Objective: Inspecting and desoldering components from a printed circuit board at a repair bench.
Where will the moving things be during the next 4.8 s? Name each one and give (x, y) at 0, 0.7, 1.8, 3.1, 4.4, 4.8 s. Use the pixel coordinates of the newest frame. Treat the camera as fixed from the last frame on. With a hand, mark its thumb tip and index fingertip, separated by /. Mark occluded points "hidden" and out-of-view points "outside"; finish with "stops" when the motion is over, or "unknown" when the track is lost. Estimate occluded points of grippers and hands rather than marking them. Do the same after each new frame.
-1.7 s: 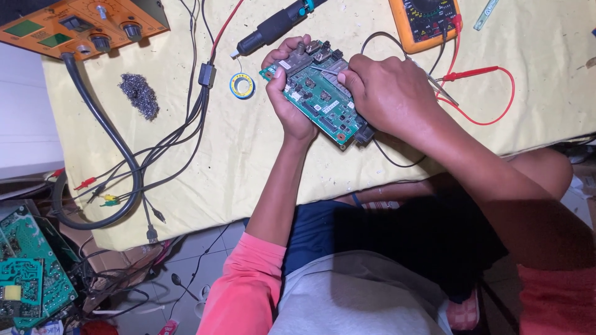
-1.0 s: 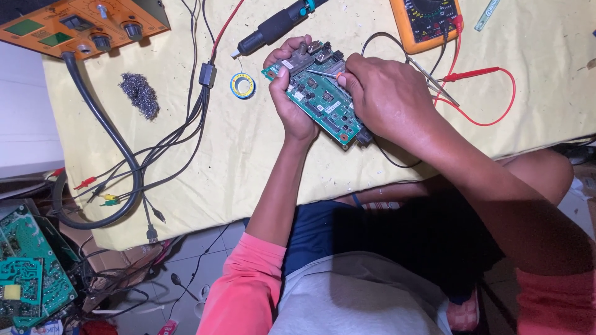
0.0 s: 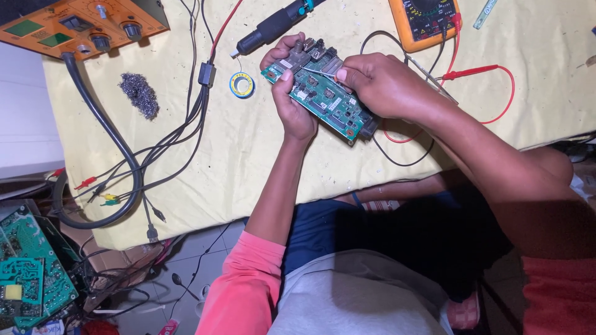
small orange screwdriver: (333, 76) (326, 77) (330, 77) (324, 79) (346, 66) (347, 67)
left hand: (288, 73)/(284, 56) (277, 68)/(282, 56) (282, 67)/(286, 54) (282, 74)/(280, 56) (267, 60)/(282, 52) (269, 59)/(283, 53)
right hand: (339, 71)/(355, 93) (334, 75)/(351, 75) (338, 71)/(353, 84) (329, 74)/(342, 92) (350, 61)/(356, 63) (353, 62)/(366, 67)

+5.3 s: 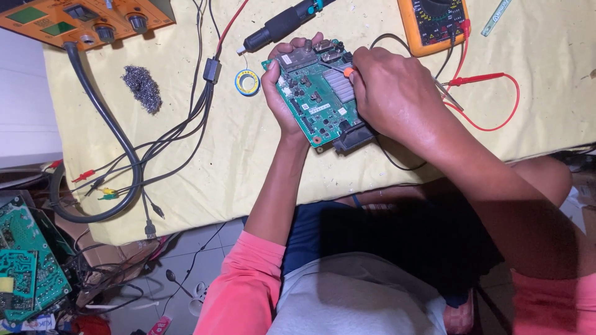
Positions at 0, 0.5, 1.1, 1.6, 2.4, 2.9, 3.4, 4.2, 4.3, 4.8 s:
green circuit board: (322, 95) (325, 95) (379, 67) (382, 55) (395, 42) (397, 40) (398, 41) (401, 43) stops
left hand: (279, 64)/(290, 53) (274, 53)/(292, 50) outside/(359, 14) outside/(352, 21) outside outside outside outside outside/(337, 0) outside/(341, 2)
right hand: (356, 71)/(366, 75) (359, 74)/(370, 80) (382, 77)/(372, 76) (395, 67)/(385, 65) (401, 62)/(395, 61) (400, 91)/(396, 88) (400, 99)/(397, 97) (406, 107)/(406, 105) stops

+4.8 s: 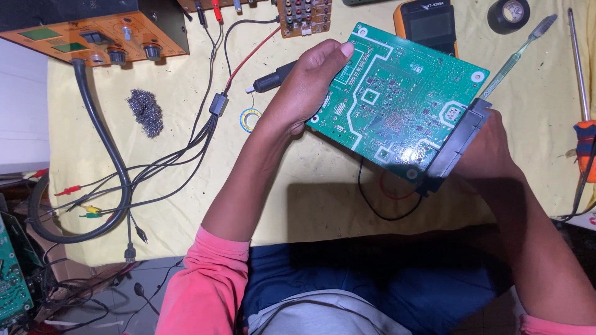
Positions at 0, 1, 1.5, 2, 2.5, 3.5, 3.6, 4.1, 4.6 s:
green circuit board: (399, 104) (396, 104) (395, 104) (395, 105) (395, 105) (416, 100) (416, 101) (415, 102) (403, 115)
left hand: (351, 46)/(349, 69) (349, 46)/(346, 70) (349, 49)/(348, 69) (349, 48)/(346, 70) (349, 49)/(346, 71) (371, 47)/(373, 62) (374, 51)/(378, 64) (375, 52)/(378, 65) (358, 101)/(364, 86)
right hand: (395, 154)/(397, 153) (398, 156)/(401, 156) (400, 156)/(404, 158) (402, 156)/(407, 157) (405, 156)/(412, 158) (407, 147)/(416, 151) (407, 146)/(416, 151) (410, 145)/(420, 150) (417, 147)/(428, 153)

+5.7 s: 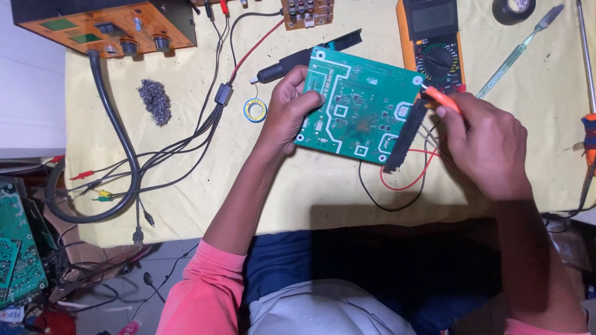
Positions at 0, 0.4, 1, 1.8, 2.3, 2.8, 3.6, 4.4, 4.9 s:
green circuit board: (360, 107) (339, 110) (341, 110) (335, 110) (335, 113) (341, 113) (334, 112) stops
small orange screwdriver: (444, 100) (498, 73) (490, 84) (478, 92) stops
blue-handled soldering iron: hidden hidden hidden outside hidden hidden (381, 105) (374, 106) (373, 108)
left hand: (322, 98)/(319, 85) (305, 101)/(302, 98) (304, 100)/(308, 99) (301, 99)/(299, 98) (303, 104)/(296, 88) (303, 110)/(299, 83) (300, 115)/(293, 94) stops
right hand: (449, 109)/(447, 110) (497, 88)/(494, 77) (489, 96)/(490, 76) outside outside unknown

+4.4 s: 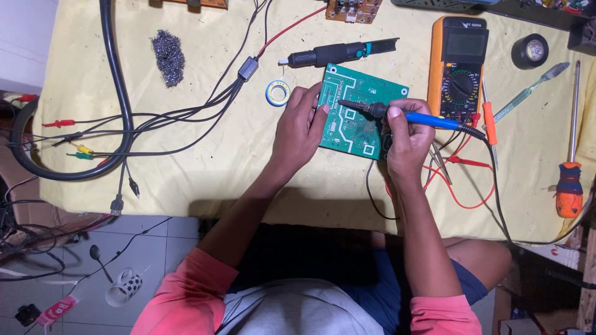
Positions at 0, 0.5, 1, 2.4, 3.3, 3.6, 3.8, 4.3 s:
right hand: (395, 108)/(393, 102) (396, 111)/(396, 104) (392, 113)/(394, 105) (392, 109)/(390, 102) (386, 115)/(388, 104) stops

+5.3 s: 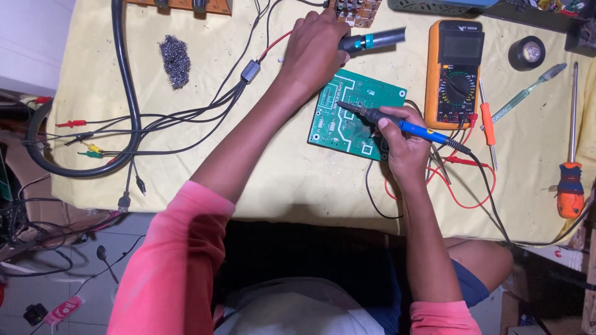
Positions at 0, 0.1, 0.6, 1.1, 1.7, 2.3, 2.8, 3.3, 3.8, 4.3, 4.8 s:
green circuit board: (357, 114) (357, 114) (357, 114) (357, 114) (357, 114) (357, 114) (357, 114) (357, 114) (358, 114) (392, 101) (417, 102)
blue-handled soldering iron: (398, 124) (397, 124) (397, 125) (397, 125) (398, 125) (428, 121) (450, 132) (459, 143) (433, 133) (473, 136) (519, 141)
black and teal desoldering pump: (350, 44) (350, 28) (302, 44) (313, 49) (323, 54) (291, 54) (290, 74) (288, 82) (316, 101) (318, 87) (328, 92)
left hand: (344, 55)/(343, 38) (346, 45)/(345, 16) (297, 30)/(301, 16) (306, 38)/(310, 39) (323, 51)/(326, 40) (289, 41)/(304, 28) (265, 37)/(305, 95) (287, 67)/(303, 89) (326, 125)/(322, 103) (347, 117)/(339, 83) (367, 121)/(357, 86)
right hand: (381, 119)/(380, 111) (381, 119)/(379, 112) (381, 119)/(379, 112) (381, 119)/(379, 112) (382, 119)/(380, 112) (419, 117)/(420, 108) (446, 127)/(447, 116) (453, 138)/(457, 127) (412, 142)/(425, 123) (438, 135)/(470, 129) (473, 138)/(518, 138)

